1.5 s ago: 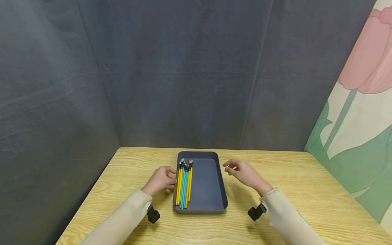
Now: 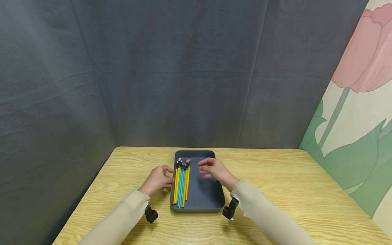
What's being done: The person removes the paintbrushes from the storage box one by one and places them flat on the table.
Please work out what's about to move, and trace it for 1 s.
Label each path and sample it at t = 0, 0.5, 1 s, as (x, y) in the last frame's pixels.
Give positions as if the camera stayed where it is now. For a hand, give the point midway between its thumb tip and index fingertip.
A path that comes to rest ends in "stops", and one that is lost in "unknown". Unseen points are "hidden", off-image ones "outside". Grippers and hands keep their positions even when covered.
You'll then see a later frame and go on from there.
right hand: (203, 166) (198, 168) (195, 170)

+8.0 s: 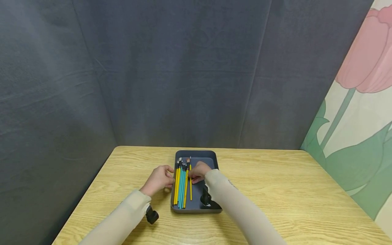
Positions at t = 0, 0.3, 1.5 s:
thin yellow paintbrush: (190, 179) (191, 177) (208, 163)
right hand: (195, 176) (195, 175) (212, 161)

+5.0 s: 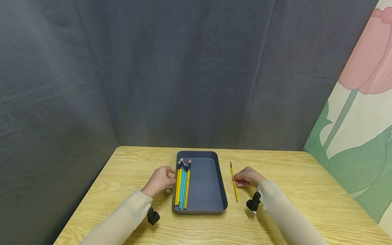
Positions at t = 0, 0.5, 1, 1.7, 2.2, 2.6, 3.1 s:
right hand: (237, 179) (237, 179) (237, 180) (237, 170) (223, 163) (209, 161) (198, 162)

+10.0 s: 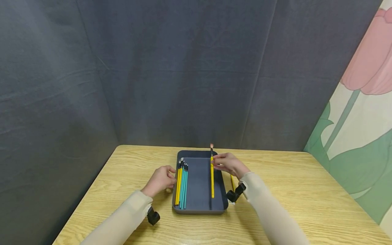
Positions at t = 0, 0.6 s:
wide yellow paintbrush: (212, 171) (225, 170)
right hand: (217, 161) (230, 160)

